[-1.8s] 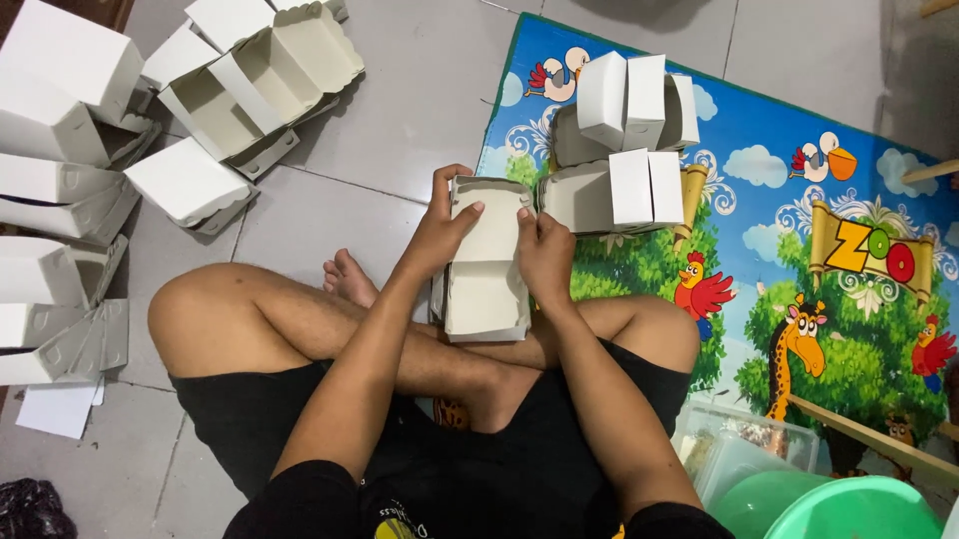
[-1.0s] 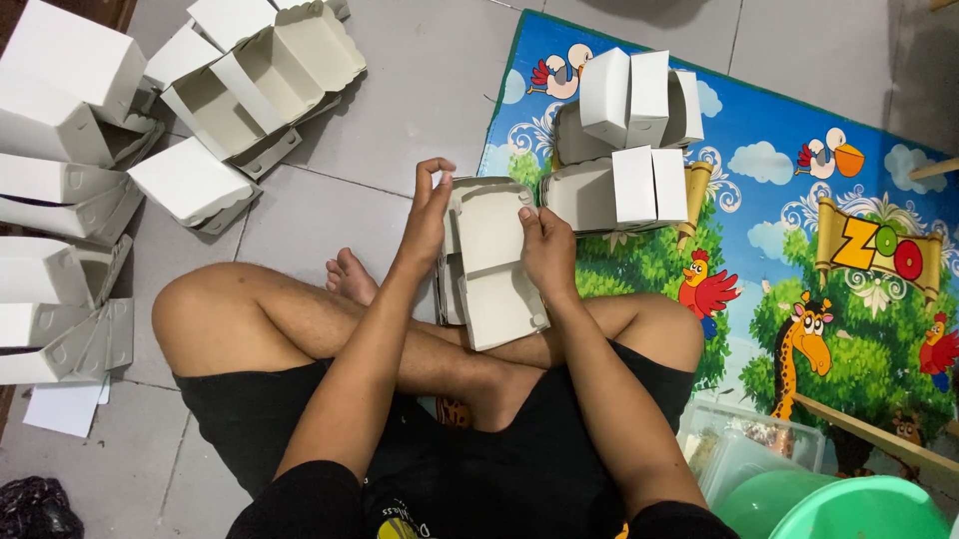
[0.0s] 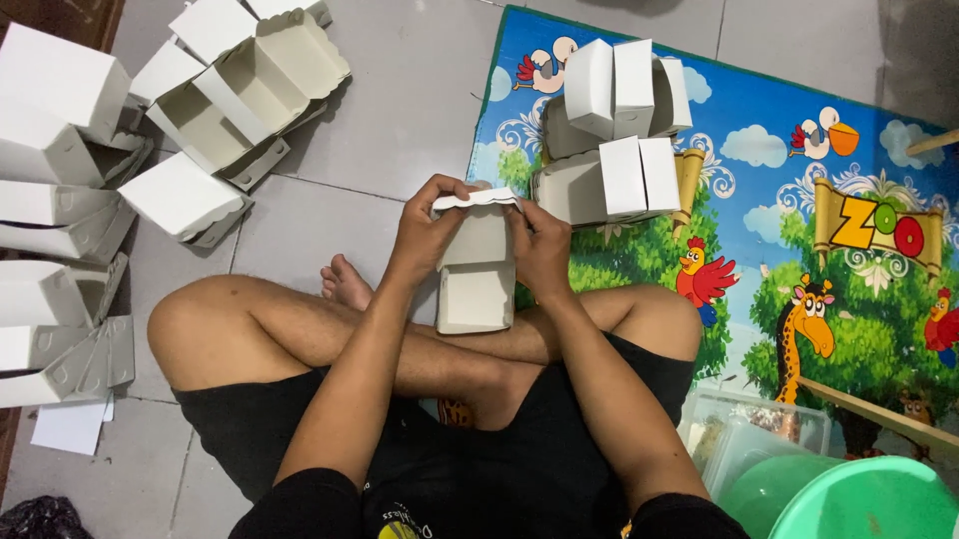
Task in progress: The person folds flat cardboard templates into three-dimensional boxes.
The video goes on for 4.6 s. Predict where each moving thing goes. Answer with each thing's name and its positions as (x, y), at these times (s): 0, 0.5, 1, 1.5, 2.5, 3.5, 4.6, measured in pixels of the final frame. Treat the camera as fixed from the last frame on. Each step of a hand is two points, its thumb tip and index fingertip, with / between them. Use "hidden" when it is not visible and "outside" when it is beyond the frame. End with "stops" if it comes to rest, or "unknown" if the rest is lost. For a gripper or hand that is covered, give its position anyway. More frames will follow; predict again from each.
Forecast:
nested white cardboard clamshell boxes: (477, 262) (483, 266) (483, 269) (482, 261) (360, 206) (439, 276) (460, 272)
white cardboard clamshell box: hidden (474, 186) (474, 186) (475, 205) (478, 233) (486, 265) (465, 266)
left hand: (467, 208)/(465, 202) (474, 214)/(484, 203) (478, 219)/(486, 203) (467, 204)/(480, 193) (289, 156)/(272, 145) (437, 206)/(454, 172) (450, 200)/(462, 187)
right hand: (511, 209)/(504, 203) (513, 209)/(501, 200) (508, 210)/(495, 200) (524, 202)/(514, 186) (506, 213)/(513, 196) (502, 236)/(489, 219) (504, 211)/(518, 198)

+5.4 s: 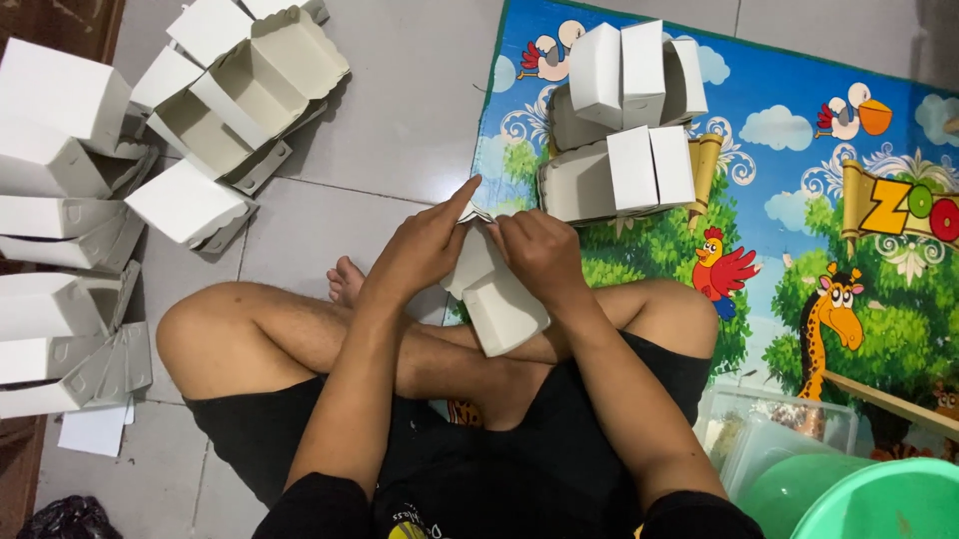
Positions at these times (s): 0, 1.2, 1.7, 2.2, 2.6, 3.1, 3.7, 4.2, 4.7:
nested white cardboard clamshell boxes: (489, 284) (485, 278) (485, 263) (485, 256) (457, 230) (346, 280) (401, 241) (411, 287) (421, 276)
white cardboard clamshell box: (493, 280) (489, 274) (488, 258) (486, 251) (458, 227) (345, 276) (400, 237) hidden hidden
white cardboard clamshell box: (270, 76) (270, 76) (270, 76) (270, 76) (270, 76) (269, 84) (493, 90) (442, 244) (461, 256)
left hand: (454, 229)/(476, 178) (456, 211)/(454, 219) (467, 202)/(447, 178) (468, 194)/(453, 183) (415, 193)/(410, 172) (315, 213)/(330, 179) (354, 199)/(355, 166) (391, 173)/(414, 175) (410, 188)/(429, 173)
right hand: (493, 219)/(502, 227) (480, 224)/(483, 228) (508, 202)/(491, 211) (515, 209)/(501, 201) (543, 178)/(508, 179) (258, 169)/(261, 104) (508, 127)/(515, 126) (473, 320)/(475, 318) (513, 264)/(488, 265)

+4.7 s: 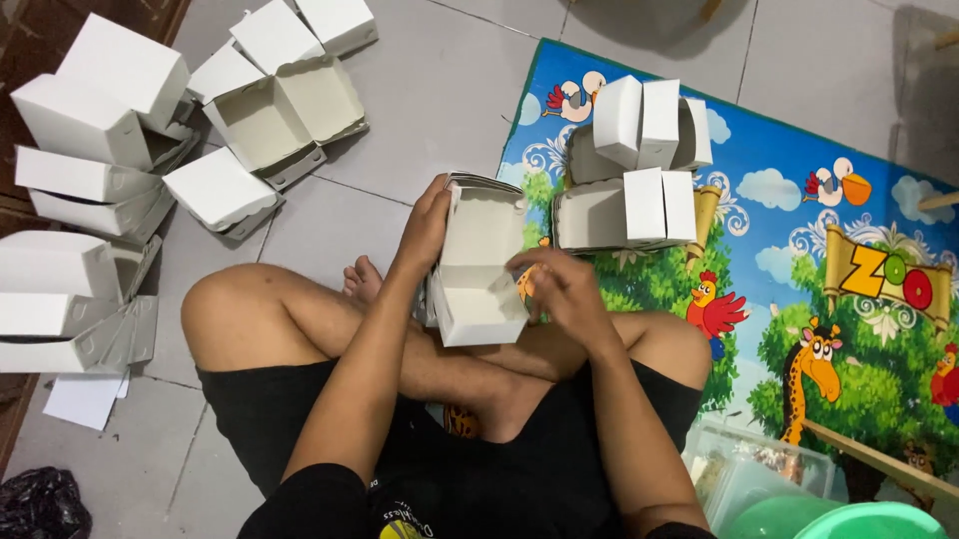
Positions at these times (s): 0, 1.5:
nested white cardboard clamshell boxes: (444, 277) (472, 307)
white cardboard clamshell box: (482, 262) (514, 292)
left hand: (445, 192)/(463, 181) (496, 209)/(510, 208)
right hand: (537, 270)/(513, 270) (521, 217)/(522, 224)

